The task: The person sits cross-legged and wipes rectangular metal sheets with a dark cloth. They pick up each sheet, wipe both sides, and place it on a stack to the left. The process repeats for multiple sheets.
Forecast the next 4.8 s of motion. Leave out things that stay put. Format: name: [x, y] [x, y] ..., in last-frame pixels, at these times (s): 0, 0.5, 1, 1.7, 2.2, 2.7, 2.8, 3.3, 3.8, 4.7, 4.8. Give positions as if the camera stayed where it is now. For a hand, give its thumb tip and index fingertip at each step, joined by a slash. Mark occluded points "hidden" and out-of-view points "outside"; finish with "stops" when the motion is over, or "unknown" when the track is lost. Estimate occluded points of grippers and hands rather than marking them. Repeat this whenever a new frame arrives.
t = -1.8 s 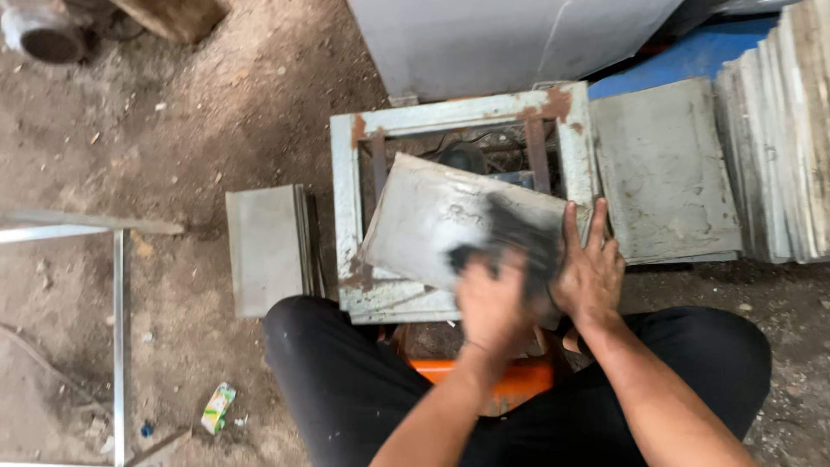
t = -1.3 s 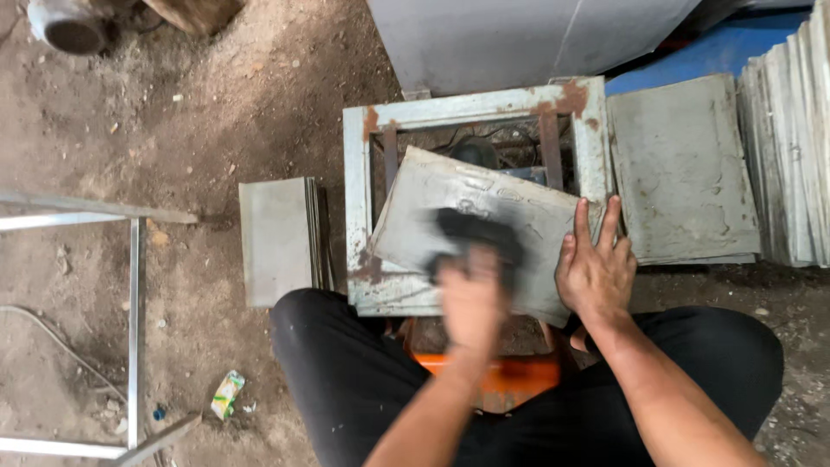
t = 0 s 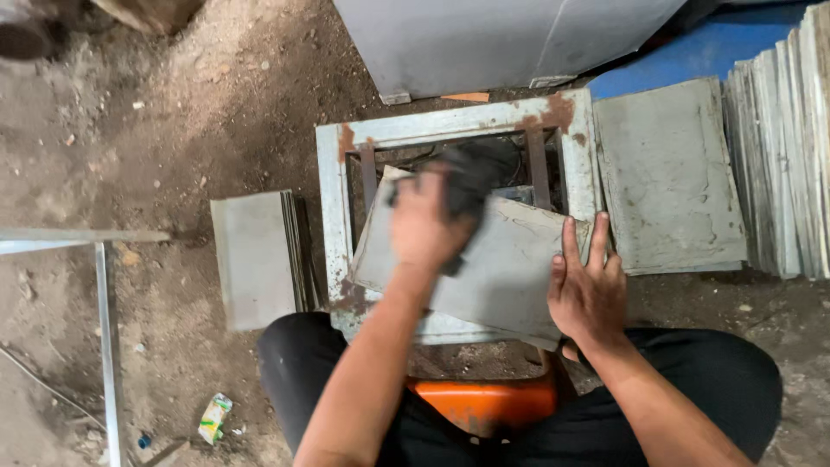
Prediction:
dark cloth: [460, 188] [507, 211] [451, 228] [363, 240] [284, 280] [290, 275] [309, 270] [409, 236] [405, 238] [518, 214] [450, 185]
grey rectangular metal sheet: [469, 257] [466, 255] [470, 270] [472, 252] [507, 254] [501, 220] [500, 220] [526, 256] [533, 253] [530, 256] [527, 261]
left hand: [470, 219]/[442, 167] [500, 248]/[482, 196] [464, 265]/[429, 214] [377, 270]/[330, 238] [258, 294]/[253, 266] [274, 292]/[277, 268] [297, 288]/[283, 257] [433, 257]/[395, 223] [436, 269]/[400, 244] [525, 231]/[505, 191] [466, 194]/[436, 167]
right hand: [561, 258]/[569, 223] [560, 260]/[571, 225] [564, 256]/[568, 217] [557, 246]/[567, 206] [416, 235]/[452, 189] [483, 282]/[503, 254] [474, 253]/[508, 204] [550, 263]/[572, 216] [555, 255]/[571, 215] [568, 258]/[576, 225] [564, 257]/[571, 220]

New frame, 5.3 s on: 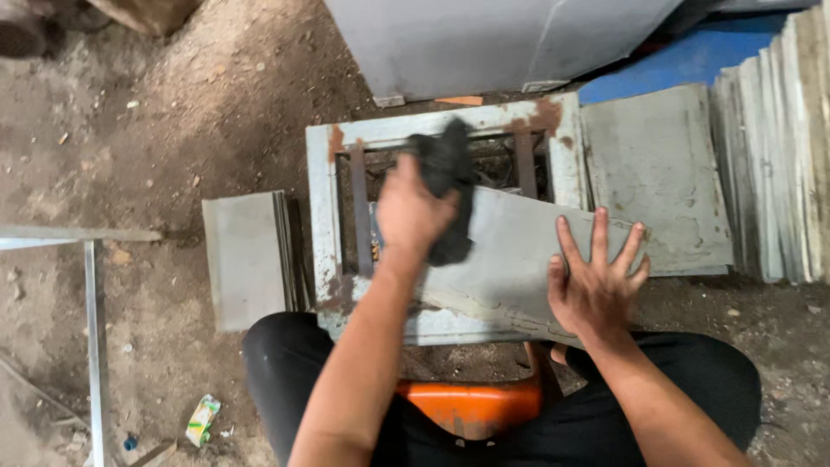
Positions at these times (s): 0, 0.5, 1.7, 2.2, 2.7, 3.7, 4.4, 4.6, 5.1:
dark cloth: [441, 188] [461, 200] [400, 223] [408, 259] [188, 290] [308, 227] [537, 275] [366, 231] [396, 255]
grey rectangular metal sheet: [516, 263] [529, 267] [523, 261] [518, 256] [484, 226] [527, 282] [477, 247] [478, 246] [488, 260]
left hand: [463, 198]/[425, 165] [477, 211]/[442, 178] [423, 238]/[384, 218] [421, 286]/[384, 251] [172, 311]/[130, 262] [303, 224]/[279, 195] [527, 317]/[522, 262] [397, 251]/[361, 218] [413, 277]/[381, 236]
right hand: [556, 260]/[563, 221] [556, 258]/[563, 220] [565, 256]/[581, 218] [571, 250]/[620, 215] [613, 295]/[608, 296] [622, 285]/[638, 262] [562, 258]/[591, 245] [576, 243]/[595, 246] [583, 239]/[597, 248]

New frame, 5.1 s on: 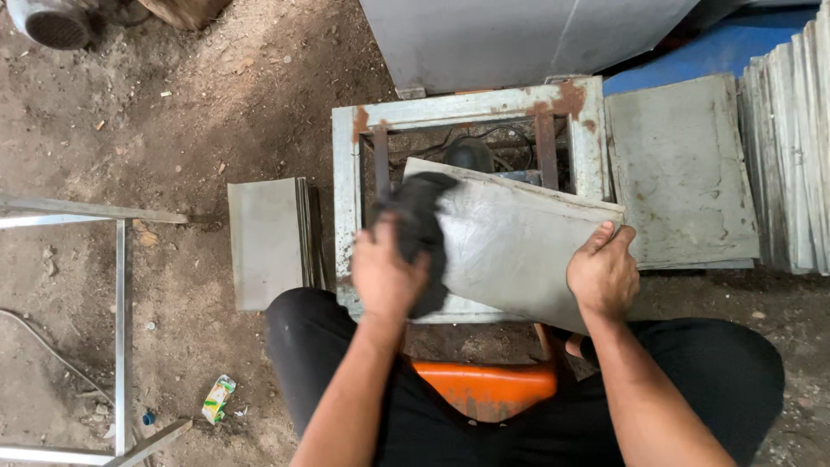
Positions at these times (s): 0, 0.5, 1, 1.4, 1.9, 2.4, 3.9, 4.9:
dark cloth: [415, 236] [443, 261] [509, 211] [549, 195] [536, 188] [360, 180] [370, 228] [382, 234]
grey rectangular metal sheet: [506, 244] [504, 244] [504, 247] [498, 248] [495, 249] [495, 254] [491, 267] [522, 228]
left hand: [431, 259]/[401, 216] [453, 285]/[424, 241] [494, 229]/[485, 188] [567, 230]/[556, 172] [549, 211]/[536, 159] [355, 198]/[335, 159] [412, 222]/[408, 207] [387, 203]/[355, 183]
right hand: [603, 225]/[617, 236] [608, 224]/[623, 230] [608, 228]/[618, 236] [608, 226]/[618, 235] [603, 229]/[612, 242] [599, 223]/[612, 233] [552, 220]/[616, 215] [504, 243]/[534, 193]

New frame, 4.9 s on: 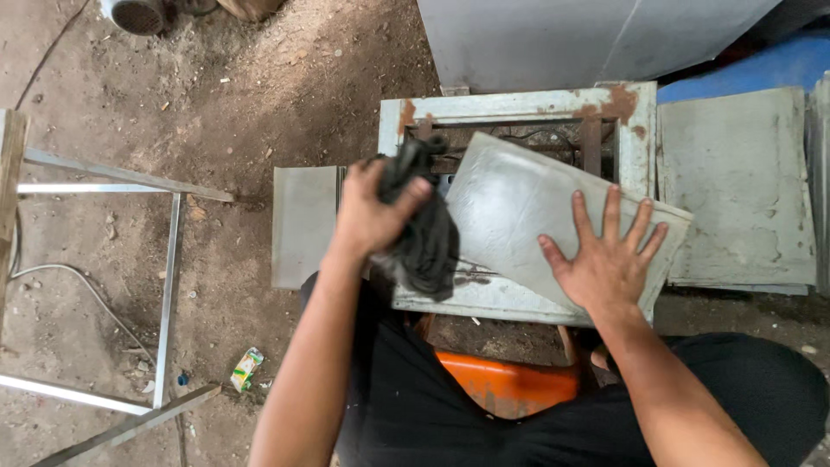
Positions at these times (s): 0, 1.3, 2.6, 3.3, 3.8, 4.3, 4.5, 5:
dark cloth: [419, 223] [268, 261] [568, 271] [438, 224] [457, 215] [521, 226] [450, 188] [487, 186]
grey rectangular metal sheet: [558, 231] [555, 236] [578, 244] [576, 253] [580, 254] [565, 265] [560, 266] [567, 269]
left hand: [427, 193]/[397, 172] [261, 259]/[240, 237] [559, 290]/[577, 246] [464, 252]/[452, 217] [463, 243]/[450, 203] [594, 258]/[599, 225] [488, 197]/[475, 169] [516, 205]/[505, 178]
right hand: [539, 244]/[573, 196] [441, 312]/[434, 261] [626, 288]/[699, 307] [616, 270]/[697, 306] [616, 271]/[701, 298] [623, 259]/[673, 266] stops

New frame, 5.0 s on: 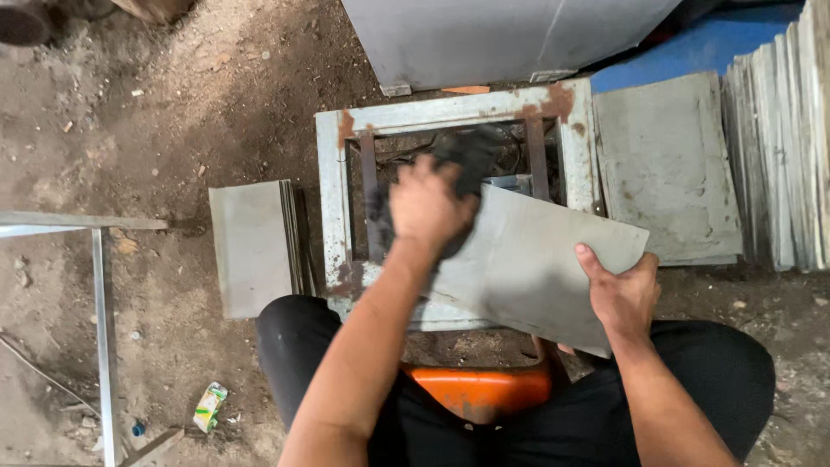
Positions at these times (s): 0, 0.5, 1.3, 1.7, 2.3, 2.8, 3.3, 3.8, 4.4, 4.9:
dark cloth: [438, 192] [472, 277] [451, 234] [393, 234] [504, 292] [487, 258] [460, 235] [754, 235] [501, 221] [565, 212]
grey rectangular metal sheet: [525, 266] [514, 270] [485, 254] [486, 254] [491, 256] [489, 250] [493, 250] [435, 235] [195, 212] [240, 260]
left hand: [469, 209]/[456, 182] [482, 309]/[476, 279] [504, 245]/[492, 214] [420, 227]/[390, 200] [487, 258]/[482, 238] [443, 253]/[434, 211] [440, 259]/[433, 212] [384, 236]/[322, 219] [162, 280]/[157, 272] [236, 312]/[243, 314]
right hand: [579, 248]/[623, 256] [571, 243]/[616, 251] [580, 236]/[588, 222] [584, 235]/[588, 228] [612, 270]/[608, 207] [478, 290]/[490, 240] [452, 291]/[457, 236] [751, 236]/[809, 215] [519, 247]/[533, 221] [554, 181]/[586, 191]

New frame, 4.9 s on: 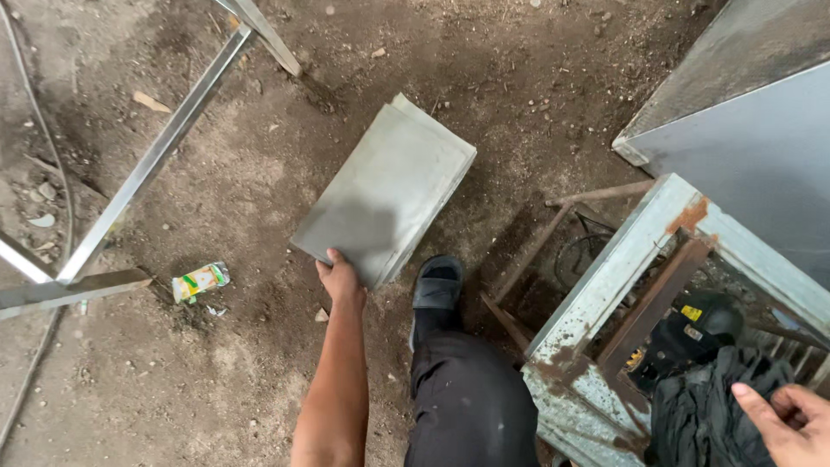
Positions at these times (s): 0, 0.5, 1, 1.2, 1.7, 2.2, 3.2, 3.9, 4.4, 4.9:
dark cloth: [720, 413] [720, 418] outside outside outside [651, 417] [585, 344] [534, 256] [612, 308] [590, 294]
grey rectangular metal sheet: outside outside outside outside outside outside outside [754, 413] [654, 387] [652, 385]
left hand: [325, 235]/[320, 235] [352, 226]/[318, 245] outside/[765, 387] outside/[709, 397] [711, 446]/[649, 370] [631, 357]/[649, 362] [595, 358]/[581, 270] [538, 233]/[535, 211] [629, 329]/[630, 264] [598, 331]/[595, 279]
right hand: [734, 380]/[765, 418] [719, 424]/[793, 392] outside/[704, 417] outside/[764, 427] outside [752, 464]/[708, 412] [747, 456]/outside outside [708, 452]/[755, 433] [722, 458]/[758, 430]

